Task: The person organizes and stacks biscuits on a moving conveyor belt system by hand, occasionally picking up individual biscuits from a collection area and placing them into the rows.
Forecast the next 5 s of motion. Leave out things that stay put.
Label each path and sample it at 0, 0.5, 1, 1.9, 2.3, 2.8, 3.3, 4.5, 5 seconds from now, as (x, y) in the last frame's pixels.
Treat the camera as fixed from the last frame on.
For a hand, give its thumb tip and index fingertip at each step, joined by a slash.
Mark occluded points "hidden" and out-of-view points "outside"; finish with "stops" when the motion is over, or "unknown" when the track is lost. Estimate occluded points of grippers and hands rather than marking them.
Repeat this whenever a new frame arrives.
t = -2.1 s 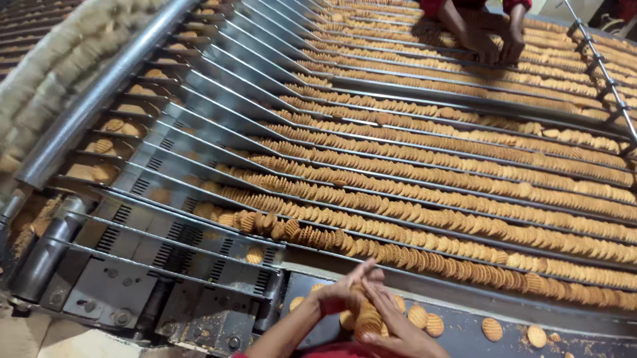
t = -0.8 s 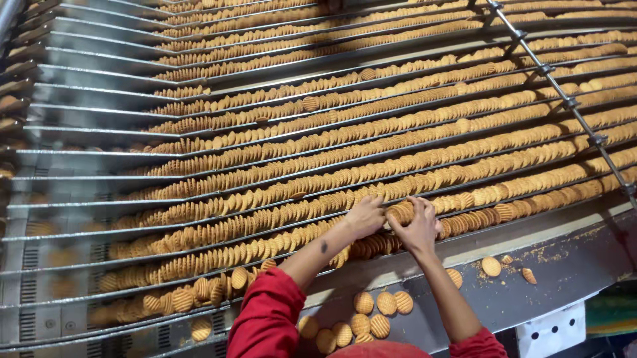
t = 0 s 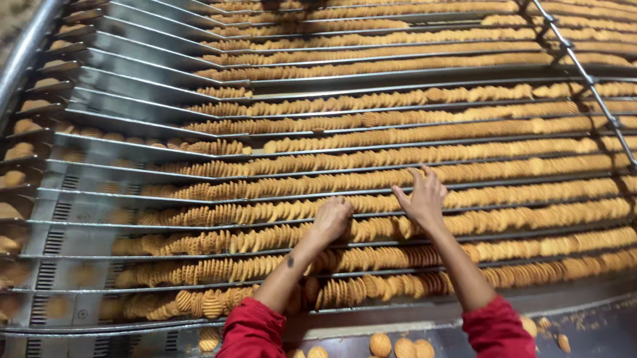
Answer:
small bunch of brown biscuits: hidden hidden (367, 137) (369, 123) (353, 137) (321, 129) hidden hidden hidden
handful of round biscuits: hidden hidden hidden hidden hidden hidden hidden (210, 230) (335, 292)
left hand: (349, 211)/(347, 209) (275, 261)/(280, 259) (183, 164)/(179, 154) (297, 157)/(297, 156) (264, 159)/(259, 153) (264, 164)/(265, 161) (259, 146)/(255, 140) (201, 224)/(211, 211) (350, 295)/(353, 288)
right hand: (395, 188)/(413, 168) (387, 133)/(392, 115) (367, 139)/(363, 126) (375, 122)/(372, 117) (343, 121)/(343, 122) (323, 124)/(324, 126) (298, 150)/(310, 153) (431, 245)/(431, 240) (424, 270)/(428, 263)

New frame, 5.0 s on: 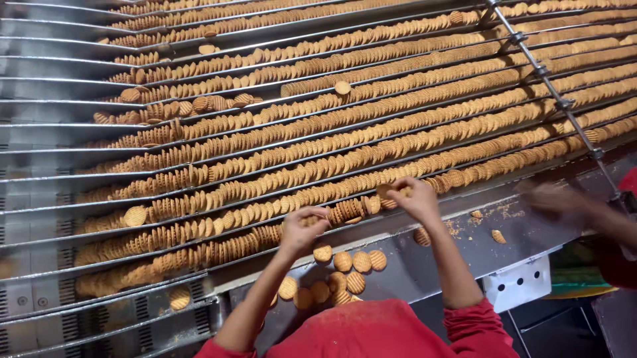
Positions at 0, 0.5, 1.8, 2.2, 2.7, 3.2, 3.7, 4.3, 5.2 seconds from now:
handful of round biscuits: (311, 220) hidden (402, 282) (451, 246) (470, 237) (467, 190) (445, 180) hidden hidden
left hand: (324, 220)/(326, 214) (368, 219)/(362, 217) (397, 279)/(400, 252) (430, 200)/(447, 189) (431, 194)/(438, 191) (424, 205)/(433, 190) (436, 196)/(434, 187) (455, 194)/(455, 167) (491, 205)/(497, 178)
right hand: (392, 193)/(396, 188) (399, 221)/(403, 211) (415, 301)/(409, 258) (442, 262)/(459, 228) (462, 247)/(485, 219) (457, 199)/(485, 176) (436, 184)/(458, 166) (484, 172)/(485, 165) (499, 175)/(508, 170)

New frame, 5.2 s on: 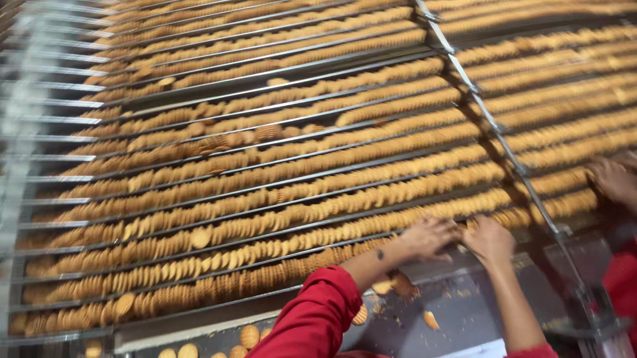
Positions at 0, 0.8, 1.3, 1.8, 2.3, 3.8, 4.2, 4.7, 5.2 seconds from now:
small stack of ridged biscuits: hidden hidden hidden hidden (386, 106) (366, 114) (365, 117) (386, 108) (386, 97)
few golden biscuits: hidden hidden hidden hidden hidden (316, 106) (290, 109) (313, 100) hidden
left hand: (448, 262)/(458, 233) (304, 157)/(303, 146) (277, 138)/(273, 131) (264, 130)/(263, 130) (336, 113)/(326, 106) (315, 108)/(315, 103) (286, 100)/(281, 97) (326, 93)/(320, 89) (349, 122)/(355, 117)
right hand: (462, 228)/(475, 223) (503, 248)/(509, 221) (527, 225)/(538, 216) (443, 117)/(441, 105) (391, 103)/(393, 98) (361, 114)/(372, 106) (359, 118)/(371, 108) (380, 109)/(399, 96) (379, 100)/(391, 94)

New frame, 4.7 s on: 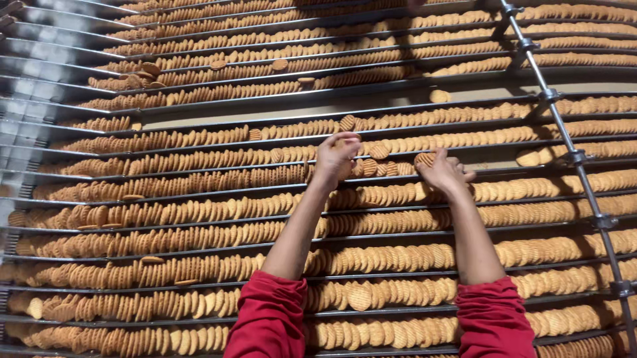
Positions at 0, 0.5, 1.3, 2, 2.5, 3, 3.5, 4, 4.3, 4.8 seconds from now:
small stack of ridged biscuits: (425, 160) (429, 152) (427, 164) (417, 160) (426, 163) (416, 156) (418, 158) (448, 154) (435, 160) hidden
left hand: (361, 145)/(353, 136) (381, 176)/(388, 169) (375, 177)/(376, 175) (387, 175)/(387, 172) (386, 172)/(388, 172) (379, 174)/(396, 171) (393, 172)/(396, 165) (400, 168)/(410, 163) (403, 173)/(407, 173) (392, 174)/(390, 175)
right hand: (419, 162)/(442, 148) (421, 157)/(434, 147) (418, 173)/(436, 152) (413, 170)/(420, 153) (421, 171)/(433, 152) (415, 163)/(417, 152) (409, 168)/(416, 151) (434, 162)/(457, 144) (423, 164)/(469, 137) (472, 176)/(470, 171)

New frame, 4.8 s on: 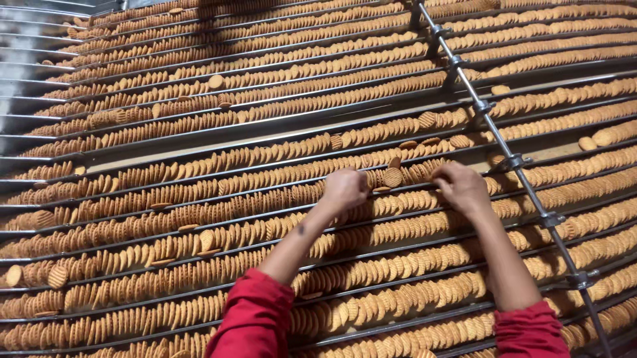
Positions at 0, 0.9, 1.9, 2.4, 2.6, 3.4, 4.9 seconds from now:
few ridged biscuits: hidden hidden (276, 261) (306, 332) outside hidden hidden
small bunch of brown biscuits: hidden (442, 185) (422, 189) (429, 192) (440, 191) outside hidden
left hand: (360, 188)/(358, 189) (366, 195)/(364, 188) (262, 270)/(271, 245) (304, 336)/(305, 324) outside outside outside
right hand: (434, 181)/(431, 177) (451, 192)/(439, 176) (426, 198)/(422, 180) (427, 200)/(429, 184) (439, 199)/(439, 181) outside outside

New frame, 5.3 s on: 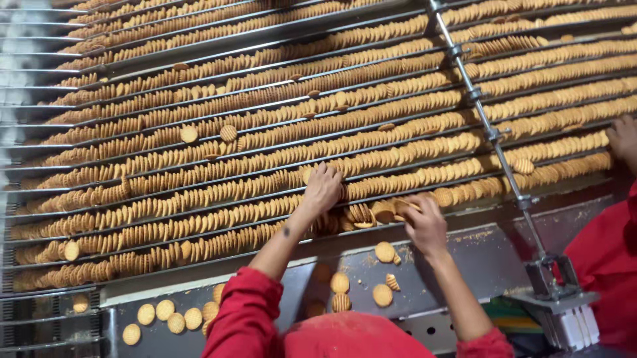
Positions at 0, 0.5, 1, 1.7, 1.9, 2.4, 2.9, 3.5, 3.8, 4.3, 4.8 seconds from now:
handful of golden biscuits: hidden (301, 189) (308, 143) (286, 123) (225, 129) (244, 153) (270, 160) (307, 170) (403, 154) (376, 167) (347, 232)
small stack of brown biscuits: hidden hidden (374, 127) (360, 91) (355, 78) (343, 65) (378, 122) (421, 190) (426, 191) (430, 167) (422, 232)
left hand: (336, 185)/(338, 179) (294, 184)/(301, 180) (317, 143)/(313, 135) (282, 112)/(288, 114) (238, 127)/(235, 119) (250, 150)/(245, 145) (264, 163)/(262, 161) (314, 159)/(314, 153) (401, 161)/(398, 150) (376, 157)/(377, 153) (346, 225)/(353, 212)
right hand: (402, 221)/(400, 211) (407, 225)/(397, 209) (367, 129)/(367, 118) (370, 96)/(360, 83) (364, 84)/(353, 71) (343, 78)/(339, 71) (284, 152)/(281, 137) (418, 193)/(430, 179) (422, 195)/(433, 176) (426, 181)/(422, 150) (429, 245)/(407, 219)

